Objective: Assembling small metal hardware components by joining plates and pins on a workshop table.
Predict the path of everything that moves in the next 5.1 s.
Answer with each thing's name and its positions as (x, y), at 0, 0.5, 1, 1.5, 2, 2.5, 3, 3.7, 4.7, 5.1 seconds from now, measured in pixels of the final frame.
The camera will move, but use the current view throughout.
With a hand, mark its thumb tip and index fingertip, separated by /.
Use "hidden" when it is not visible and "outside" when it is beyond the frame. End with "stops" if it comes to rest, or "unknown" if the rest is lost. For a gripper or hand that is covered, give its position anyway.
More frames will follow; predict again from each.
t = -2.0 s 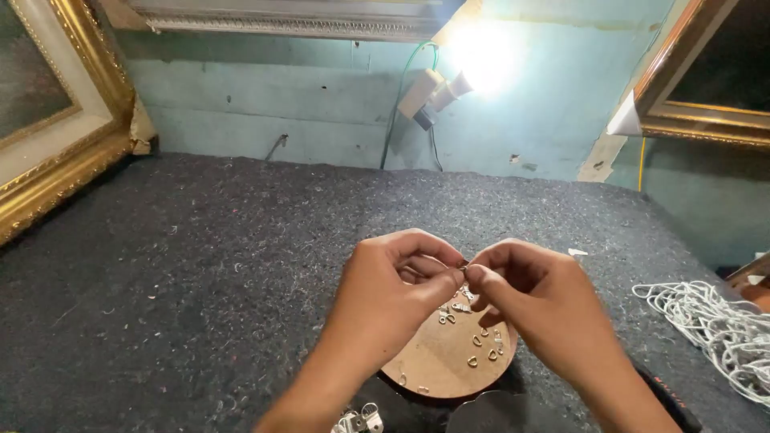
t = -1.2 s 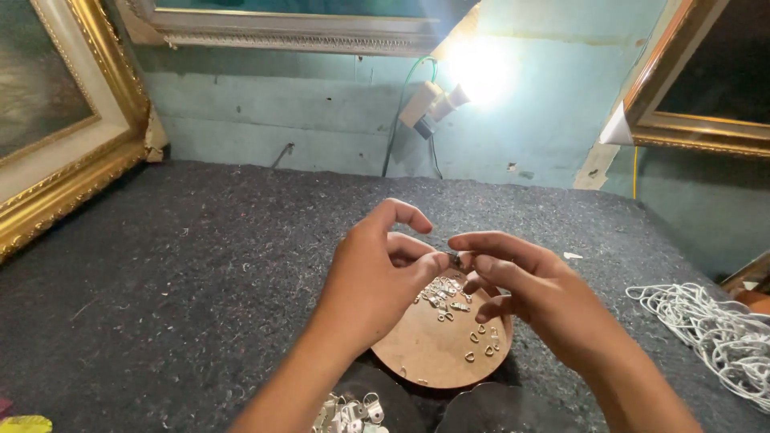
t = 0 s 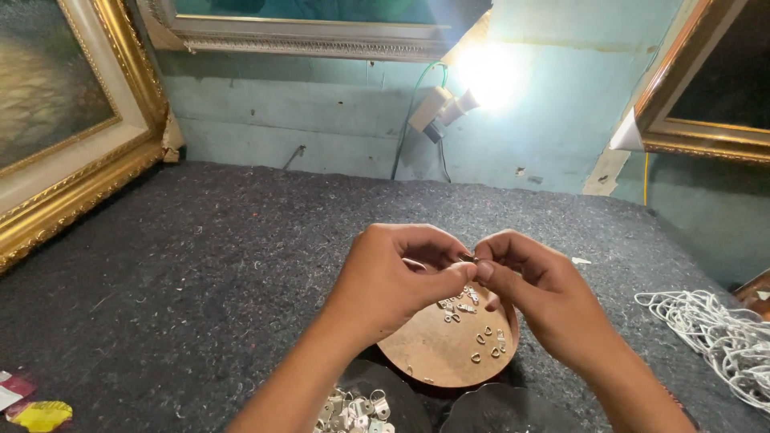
small folded metal hanger plate: (468, 259) (469, 262) (464, 260) (462, 274) (468, 272) (472, 260) (476, 265) (489, 266) hidden hidden
left hand: (479, 271)/(468, 267) (467, 261)/(468, 270) (460, 257)/(461, 266) (460, 261)/(468, 282) (463, 259)/(469, 286) (461, 258)/(464, 266) (467, 251)/(472, 266) (479, 260)/(486, 276) (472, 262)/(467, 279) (485, 268)/(476, 292)
right hand: (476, 264)/(477, 274) (476, 264)/(479, 278) (481, 263)/(483, 253) (474, 280)/(465, 253) (475, 283)/(468, 266) (476, 268)/(473, 271) (470, 275)/(467, 281) (498, 280)/(517, 298) (476, 272)/(483, 302) (484, 281)/(499, 312)

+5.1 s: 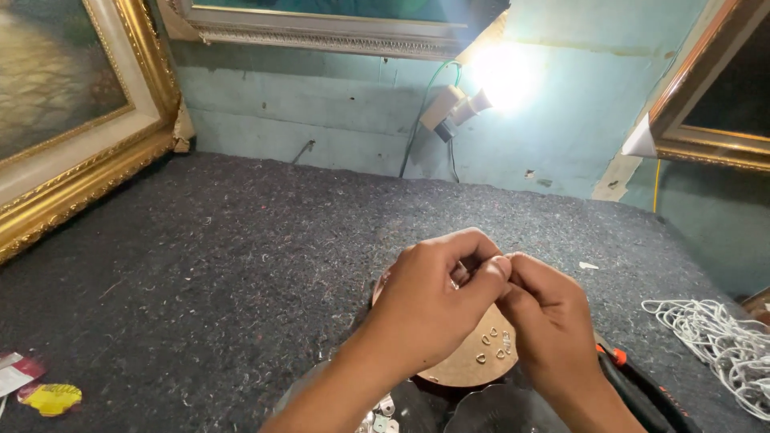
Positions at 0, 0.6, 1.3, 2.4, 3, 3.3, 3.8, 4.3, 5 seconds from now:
small folded metal hanger plate: hidden (509, 253) (487, 252) (485, 259) (484, 283) (478, 274) (466, 260) (465, 239) (479, 234)
left hand: (502, 266)/(492, 290) (496, 237)/(497, 254) (483, 255)/(483, 257) (482, 260)/(488, 271) (490, 290)/(477, 283) (473, 286)/(469, 283) (465, 279)/(457, 264) (456, 249)/(472, 245) (489, 241)/(475, 234)
right hand: (499, 279)/(513, 311) (510, 261)/(520, 294) (526, 276)/(528, 294) (513, 338)/(509, 333) (490, 285)/(495, 295) (496, 265)/(483, 280) (486, 327)/(492, 321) (471, 334)/(484, 323) (547, 256)/(580, 228)

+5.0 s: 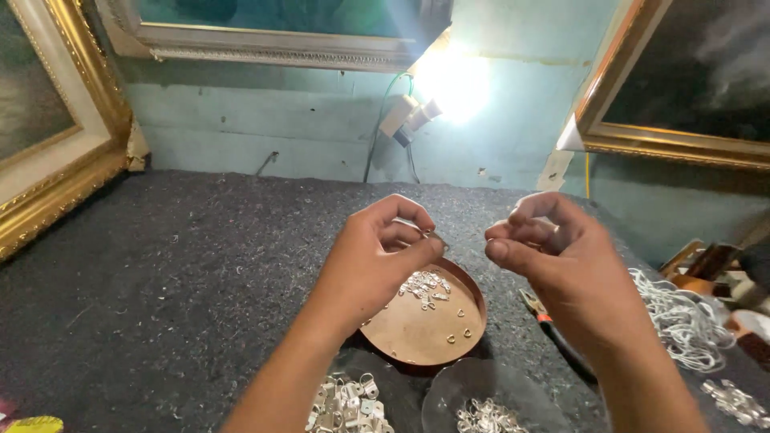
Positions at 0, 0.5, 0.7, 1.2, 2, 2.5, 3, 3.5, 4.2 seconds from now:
small folded metal hanger plate: (434, 236) (493, 269) (501, 307) (487, 345) (491, 355) (479, 351) (471, 348) (484, 355) hidden
small metal D-ring: hidden (542, 297) (547, 308) (516, 346) (505, 349) (486, 351) (487, 355) (488, 358) hidden
left hand: (442, 241)/(431, 236) (482, 278)/(483, 275) (477, 314)/(495, 304) (474, 345)/(467, 356) (486, 355)/(480, 366) (478, 349)/(474, 363) (462, 344)/(467, 370) (484, 358)/(482, 359) (495, 366)/(482, 379)
right hand: (489, 249)/(513, 225) (554, 313)/(580, 288) (555, 320)/(582, 302) (531, 347)/(538, 316) (504, 341)/(507, 330) (483, 350)/(484, 365) (471, 357)/(485, 376) (488, 357)/(473, 347) (498, 376)/(480, 376)

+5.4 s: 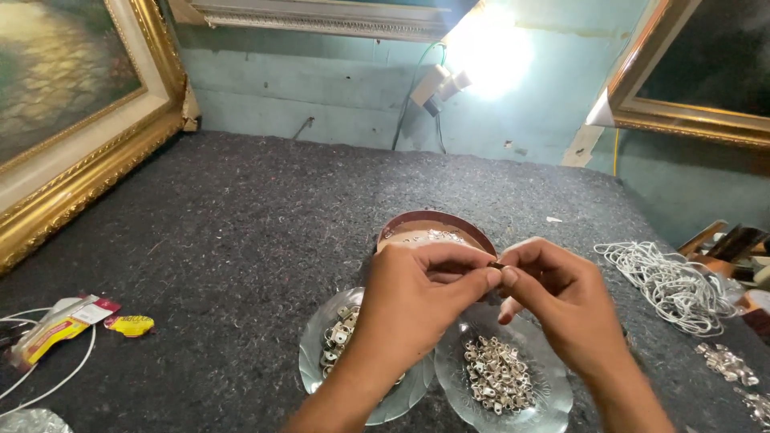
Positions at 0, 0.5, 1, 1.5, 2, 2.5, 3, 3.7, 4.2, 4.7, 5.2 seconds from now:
small folded metal hanger plate: (496, 266) (501, 267) (511, 274) (488, 276) (486, 291) (490, 287) (487, 270) (502, 268) (491, 281) (493, 284) (491, 288)
small metal D-ring: (502, 267) (506, 266) (516, 273) (493, 275) (489, 287) (488, 274) (487, 262) (491, 274) (494, 283) stops
left hand: (501, 276)/(494, 268) (498, 279)/(504, 261) (511, 283)/(519, 268) (483, 265)/(482, 286) (483, 285)/(477, 292) (486, 280)/(480, 285) (479, 265)/(485, 268) (493, 275)/(504, 264) (486, 267)/(479, 289) (487, 264)/(481, 298) (489, 268)/(467, 310)
right hand: (498, 273)/(495, 276) (503, 269)/(509, 282) (510, 275)/(520, 288) (492, 289)/(501, 245) (489, 300)/(495, 290) (487, 301)/(494, 292) (490, 277)/(488, 270) (503, 277)/(499, 283) (487, 289)/(493, 294) (485, 300)/(497, 275) (483, 303)/(495, 293)

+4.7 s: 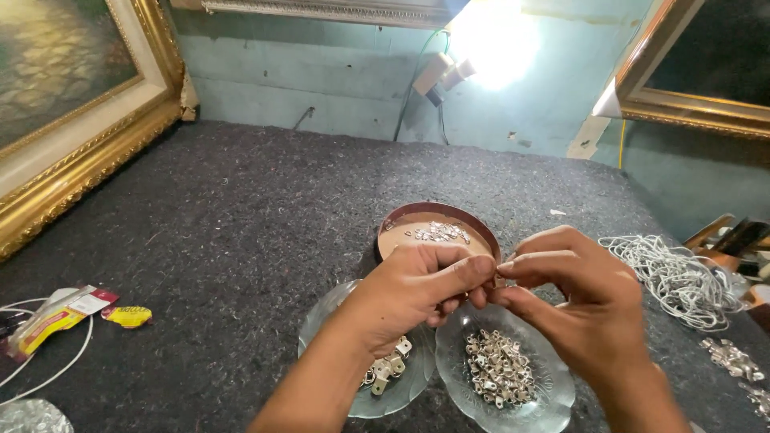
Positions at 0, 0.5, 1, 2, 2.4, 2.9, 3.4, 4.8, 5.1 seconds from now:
small folded metal hanger plate: (497, 279) (495, 283) (494, 284) (500, 265) (507, 266) (525, 263) (512, 265) (408, 228) (404, 227)
small metal D-ring: (500, 278) (500, 283) (499, 288) (503, 256) (510, 260) (529, 260) hidden (413, 229) (401, 230)
pliers with black and orange handles: hidden hidden hidden (620, 314) (620, 314) (620, 314) (620, 314) (571, 284) (571, 288)
left hand: (491, 259)/(484, 293) (492, 262)/(470, 306) (489, 269)/(489, 284) (496, 252)/(501, 255) (501, 252)/(506, 259) (510, 270)/(528, 254) (509, 266)/(506, 281) (408, 218)/(404, 225) (401, 208)/(400, 219)
right hand: (489, 296)/(501, 270) (486, 299)/(499, 289) (496, 291)/(504, 277) (496, 272)/(491, 265) (503, 274)/(494, 271) (525, 269)/(526, 286) (507, 273)/(529, 300) (555, 290)/(574, 279) (567, 296)/(581, 308)

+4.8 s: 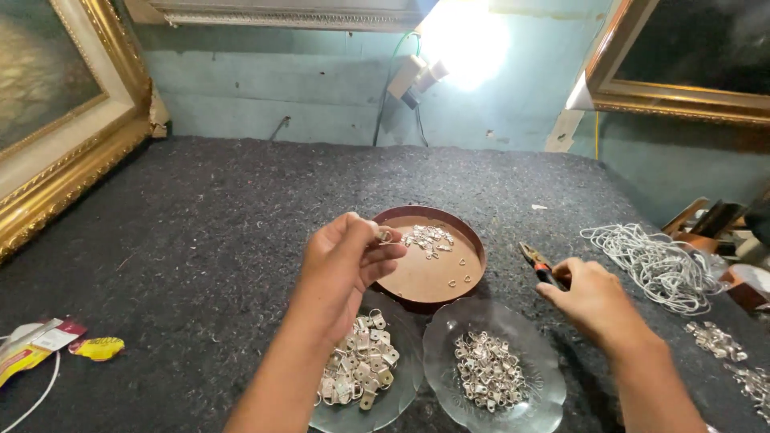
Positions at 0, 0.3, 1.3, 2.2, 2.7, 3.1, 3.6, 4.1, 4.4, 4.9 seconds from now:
small folded metal hanger plate: (381, 236) (377, 236) (374, 208) (372, 205) (387, 213) (385, 216) (354, 204) hidden hidden hidden
small metal D-ring: (386, 237) (374, 238) hidden (368, 202) (363, 202) (360, 201) (356, 200) hidden hidden hidden
pliers with black and orange handles: (552, 280) (553, 284) (434, 258) (419, 260) (421, 262) (421, 265) (435, 276) (568, 292) (550, 273) (550, 273)
left hand: (380, 225)/(377, 234) (373, 216)/(373, 227) (371, 214)/(371, 212) (367, 207)/(365, 205) (383, 218)/(380, 215) (383, 222)/(381, 221) (345, 206)/(346, 205) (488, 316)/(492, 323) (402, 244)/(414, 238) (376, 237)/(385, 237)
right hand: (538, 286)/(556, 273) (551, 291)/(565, 302) (458, 263)/(420, 263) (436, 280)/(431, 269) (438, 285)/(444, 281) (433, 285)/(443, 282) (453, 299)/(452, 302) (566, 302)/(583, 313) (525, 272)/(527, 267) (452, 274)/(448, 271)

